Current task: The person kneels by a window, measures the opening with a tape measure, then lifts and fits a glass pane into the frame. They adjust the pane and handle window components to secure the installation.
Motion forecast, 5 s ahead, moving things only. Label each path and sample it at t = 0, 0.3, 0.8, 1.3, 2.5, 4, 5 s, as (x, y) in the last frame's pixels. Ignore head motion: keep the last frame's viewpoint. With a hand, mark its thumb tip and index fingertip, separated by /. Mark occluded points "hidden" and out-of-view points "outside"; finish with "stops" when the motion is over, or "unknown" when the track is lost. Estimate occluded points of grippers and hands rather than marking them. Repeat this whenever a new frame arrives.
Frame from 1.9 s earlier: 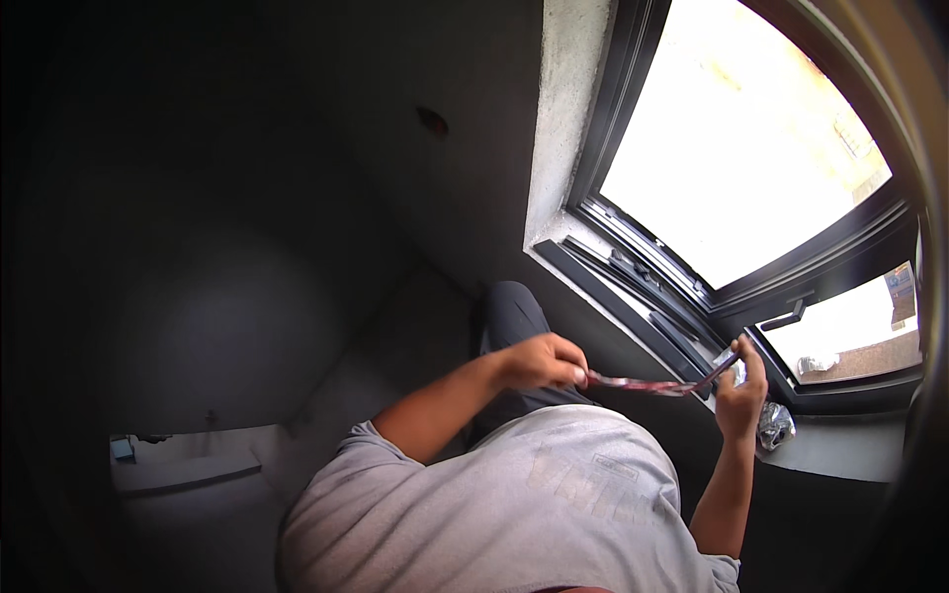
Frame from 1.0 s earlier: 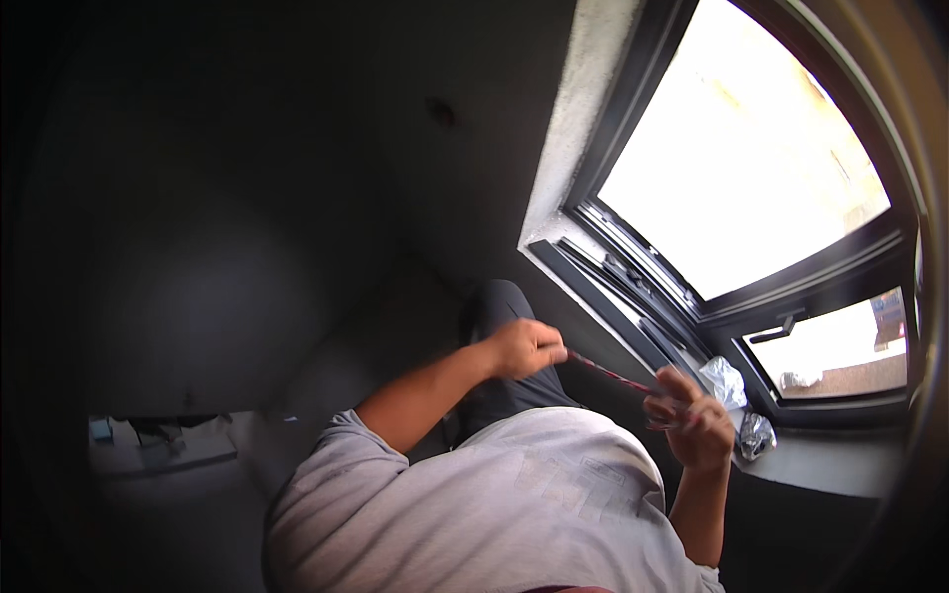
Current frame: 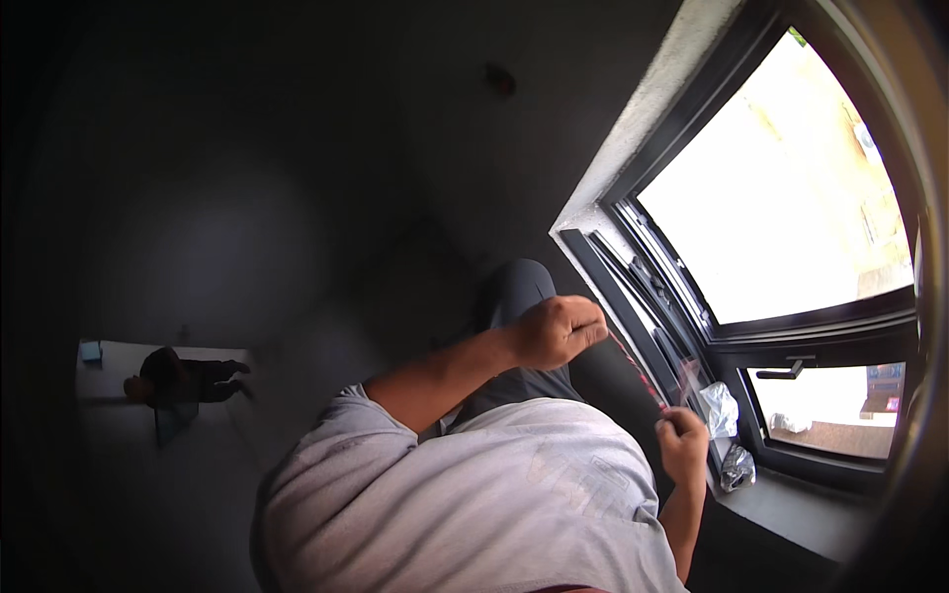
red patterned tape strip: (639, 369) (655, 395) (623, 367) (624, 380) (694, 403) hidden hidden
double-glazed glass pane: hidden hidden hidden hidden hidden (406, 233) (430, 233)
left hand: (604, 333)/(596, 334) (595, 387)/(586, 387) (578, 322)/(568, 330) (579, 325)/(578, 330) (628, 362)/(625, 338) (313, 223)/(324, 223) (324, 172)/(334, 171)
right hand: (667, 427)/(668, 420) (750, 419)/(737, 410) (685, 435)/(673, 441) (658, 430)/(658, 424) (744, 440)/(743, 453) (520, 329)/(537, 290) (505, 317)/(498, 292)

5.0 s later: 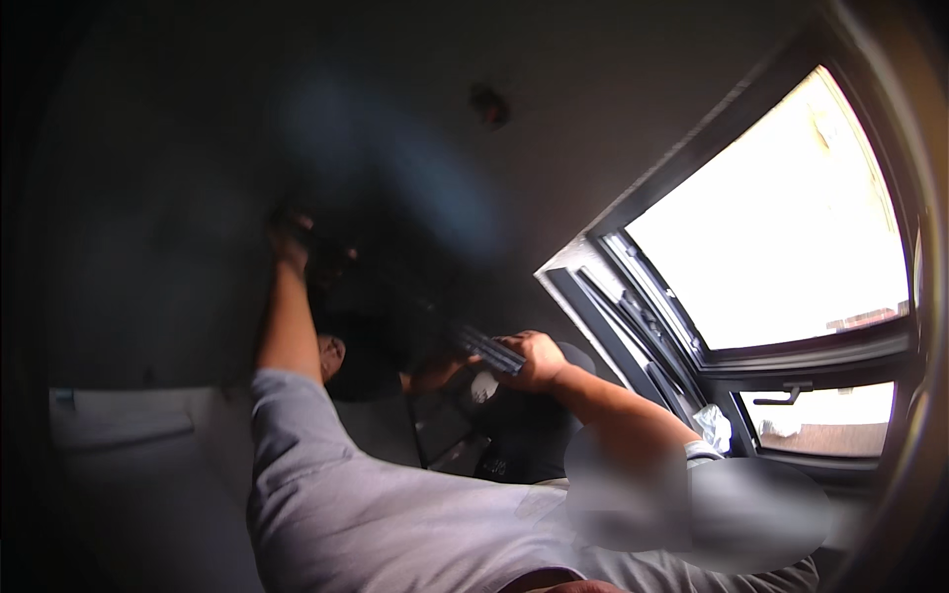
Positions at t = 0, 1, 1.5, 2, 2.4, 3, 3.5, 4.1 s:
double-glazed glass pane: (403, 274) (738, 280) (741, 321) (742, 346) (781, 305) (807, 271) (800, 269) (798, 274)

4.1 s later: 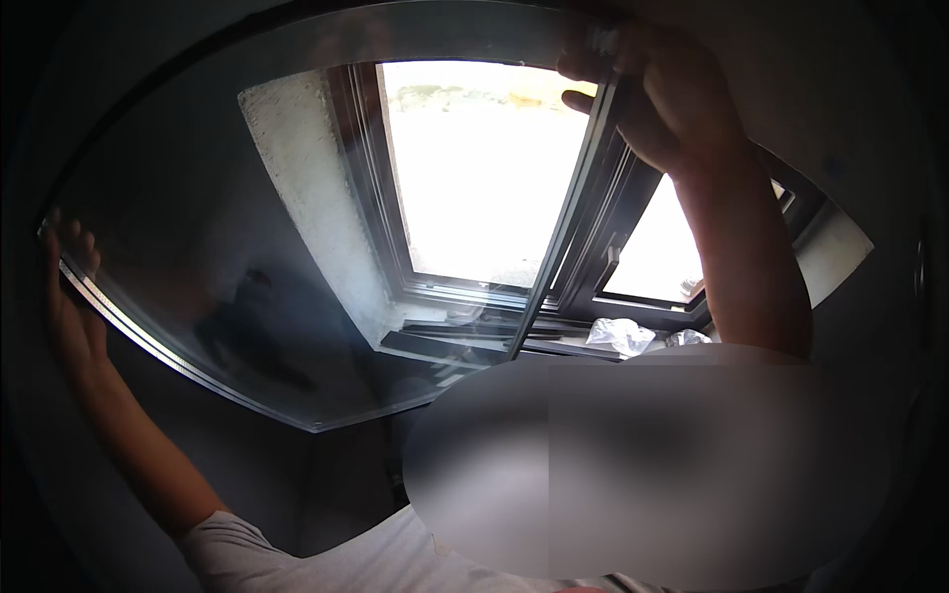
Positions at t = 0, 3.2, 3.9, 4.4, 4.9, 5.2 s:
double-glazed glass pane: (353, 230) hidden hidden (345, 296) (392, 287) (394, 287)
right hand: (611, 35)/(589, 27) (494, 380)/(488, 383) (509, 352)/(503, 350) (622, 206)/(591, 212) (626, 205)/(606, 222) (629, 206)/(610, 223)

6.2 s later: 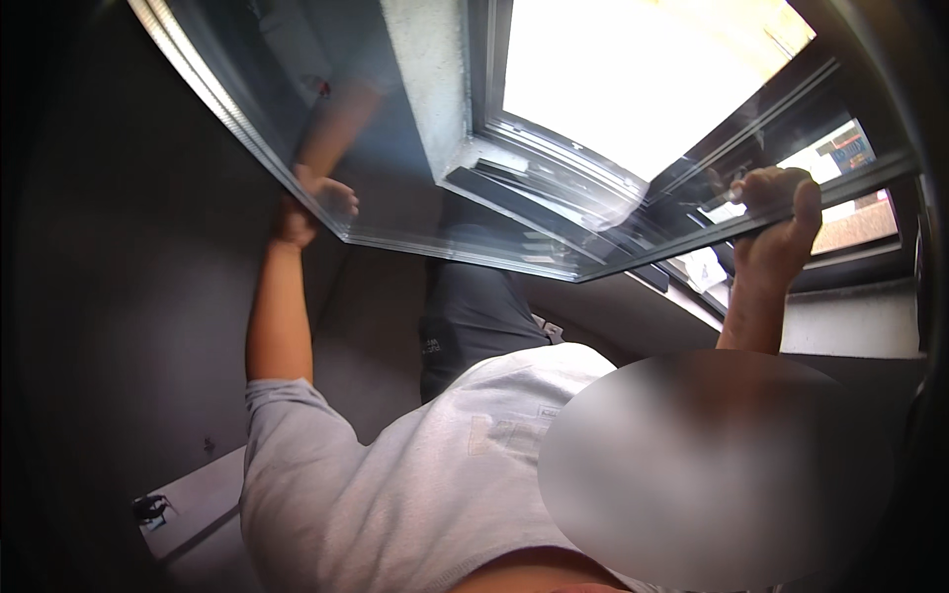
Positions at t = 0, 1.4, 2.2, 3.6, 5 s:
double-glazed glass pane: (497, 119) (490, 86) (480, 87) (485, 85) (528, 85)
left hand: (303, 170)/(339, 188) (140, 67)/(171, 66) (117, 96)/(152, 93) (112, 97)/(151, 94) (112, 85)/(158, 77)
right hand: (814, 186)/(773, 179) (659, 215)/(656, 205) (677, 193)/(671, 186) (656, 205)/(649, 202) (675, 232)/(684, 223)

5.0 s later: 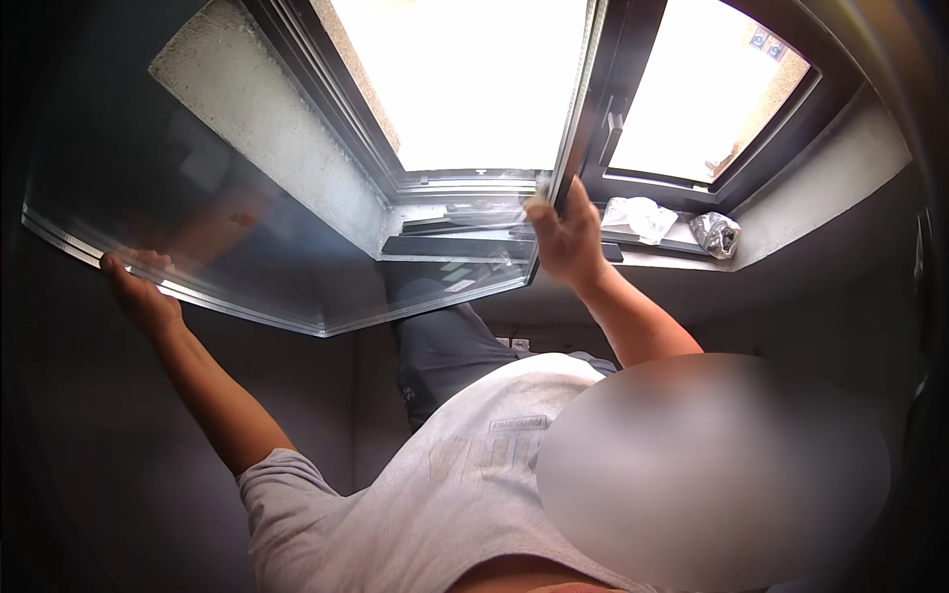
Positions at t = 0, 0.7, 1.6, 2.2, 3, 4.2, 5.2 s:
double-glazed glass pane: (326, 163) (332, 172) (341, 147) (349, 116) (325, 123) (275, 152) (271, 174)
left hand: (104, 256)/(132, 245) (113, 239)/(143, 237) (131, 230)/(159, 229) (129, 230)/(166, 230) (138, 224)/(169, 224) (150, 210)/(176, 233) unknown
right hand: (531, 200)/(542, 186) (555, 153)/(557, 149) (543, 227)/(555, 217) (528, 244)/(539, 216) outside outside outside

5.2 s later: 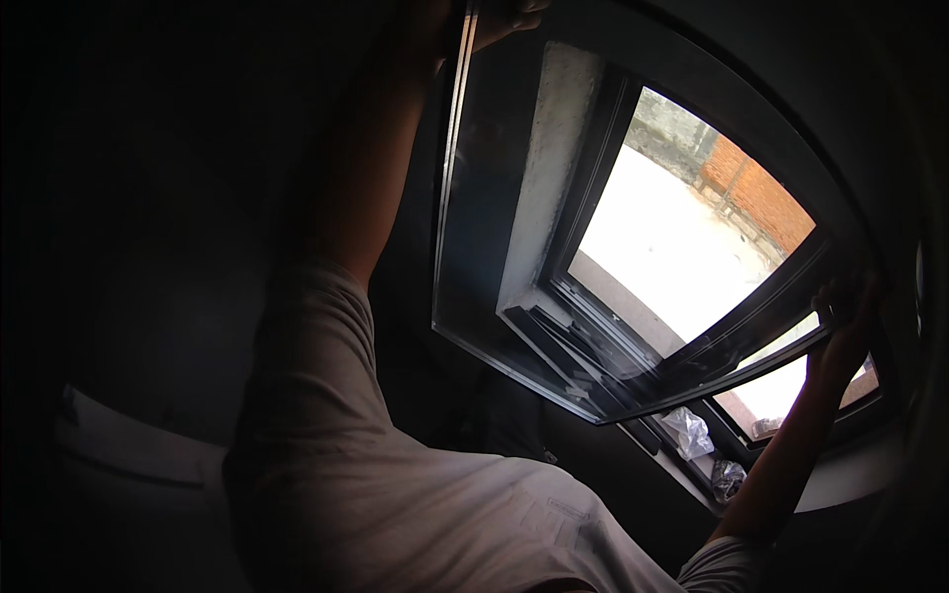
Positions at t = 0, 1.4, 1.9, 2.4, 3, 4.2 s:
double-glazed glass pane: (615, 230) (606, 243) (594, 273) (585, 259) (640, 259) (652, 238)
left hand: outside outside outside outside/(448, 12) (521, 57)/(524, 81) (542, 104)/(554, 118)
right hand: (870, 289)/(850, 270) (873, 307)/(865, 284) (874, 301)/(858, 277) (853, 336)/(860, 318) (849, 354)/(820, 340) (800, 313)/(789, 311)

